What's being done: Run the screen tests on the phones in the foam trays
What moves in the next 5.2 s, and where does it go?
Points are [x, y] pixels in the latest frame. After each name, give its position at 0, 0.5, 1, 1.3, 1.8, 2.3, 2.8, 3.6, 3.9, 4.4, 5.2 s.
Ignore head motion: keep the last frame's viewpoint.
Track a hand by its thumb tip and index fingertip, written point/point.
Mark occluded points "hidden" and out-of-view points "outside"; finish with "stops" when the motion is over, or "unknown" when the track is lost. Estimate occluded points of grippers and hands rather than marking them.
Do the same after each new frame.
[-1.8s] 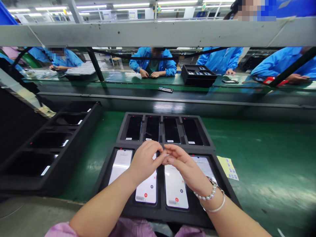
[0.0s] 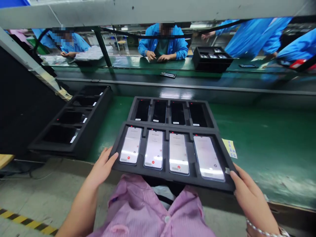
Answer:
black foam phone tray: [167, 153] [172, 111] stops
blue-edged smartphone: [131, 145] [145, 107] stops
blue-edged smartphone: [208, 157] [204, 112] stops
left hand: [116, 154]/[115, 148] [129, 112]/[127, 106] [139, 145]/[142, 134] [141, 145]/[143, 134] [161, 148]/[168, 138] [164, 150]/[168, 141] [167, 159]/[173, 152] [166, 148]/[165, 142] [165, 152]/[167, 149] [165, 168]/[166, 167] [163, 169]/[164, 168]
right hand: [231, 175]/[229, 167] [239, 125]/[236, 119] [197, 165]/[203, 155] [199, 158]/[201, 156] [187, 162]/[191, 152] [172, 164]/[175, 156] [174, 160]/[177, 154] [170, 167]/[174, 153] [175, 162]/[174, 153] [177, 158]/[179, 152] [180, 162]/[178, 156]

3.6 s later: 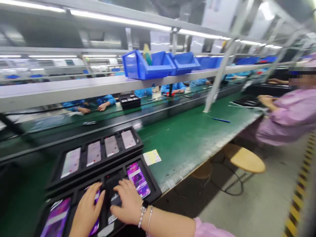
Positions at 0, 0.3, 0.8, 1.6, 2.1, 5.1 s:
left hand: [102, 192]/[103, 185] [96, 197]/[101, 191] [99, 216]/[103, 214] [95, 220]/[98, 217] [89, 231]/[87, 216] unknown
right hand: [110, 211]/[113, 189] [115, 200]/[112, 190] [113, 194]/[116, 185] [114, 196]/[112, 191] [119, 207]/[120, 196] unknown

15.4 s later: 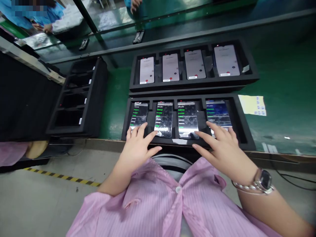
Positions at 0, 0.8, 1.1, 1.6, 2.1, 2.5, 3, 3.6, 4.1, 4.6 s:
left hand: [159, 147]/[156, 131] [160, 130]/[156, 120] [161, 130]/[158, 119] [136, 125]/[129, 117] [134, 127]/[131, 120] [134, 127]/[129, 119] [175, 118]/[176, 102] [171, 85]/[168, 76] [151, 80]/[148, 76] [152, 79]/[146, 71]
right hand: [195, 144]/[195, 133] [185, 136]/[190, 121] [184, 137]/[189, 122] [184, 138]/[189, 120] [216, 138]/[241, 121] [215, 138]/[242, 121] [253, 98]/[265, 75] [214, 76]/[214, 63] [207, 74]/[210, 62] [209, 71]/[212, 58]

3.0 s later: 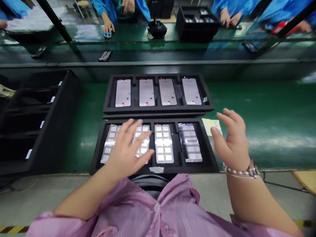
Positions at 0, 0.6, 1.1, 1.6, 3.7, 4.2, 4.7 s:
blue-edged smartphone: [123, 92] [123, 92] [123, 92] [123, 92] [75, 131] [138, 112] [140, 117]
blue-edged smartphone: [192, 91] [192, 91] [192, 91] [192, 91] hidden hidden [193, 98]
left hand: [149, 147]/[149, 132] [146, 109]/[144, 100] [127, 102]/[125, 97] [128, 100]/[122, 92] [88, 104]/[93, 98] [131, 105]/[132, 105] [145, 120]/[134, 109]
right hand: [211, 128]/[217, 111] [183, 103]/[182, 92] [177, 101]/[179, 91] [178, 99]/[180, 88] unknown

